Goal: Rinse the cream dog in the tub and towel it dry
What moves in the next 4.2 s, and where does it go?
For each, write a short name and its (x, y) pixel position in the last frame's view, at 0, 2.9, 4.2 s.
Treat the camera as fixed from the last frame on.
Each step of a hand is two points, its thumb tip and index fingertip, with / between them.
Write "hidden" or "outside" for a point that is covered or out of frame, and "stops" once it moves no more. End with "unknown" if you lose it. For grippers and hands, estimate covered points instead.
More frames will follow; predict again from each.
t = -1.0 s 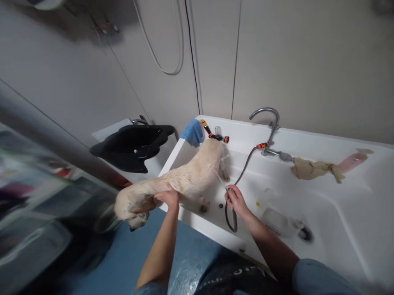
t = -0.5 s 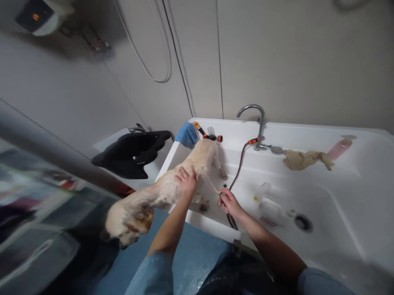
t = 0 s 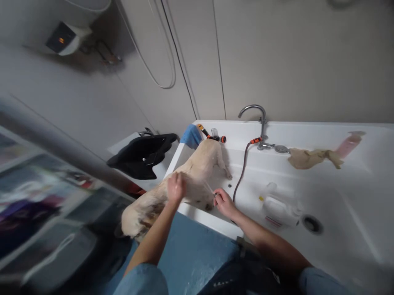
left hand: (184, 181)/(184, 177) (198, 185)/(195, 173) (219, 174)/(226, 182)

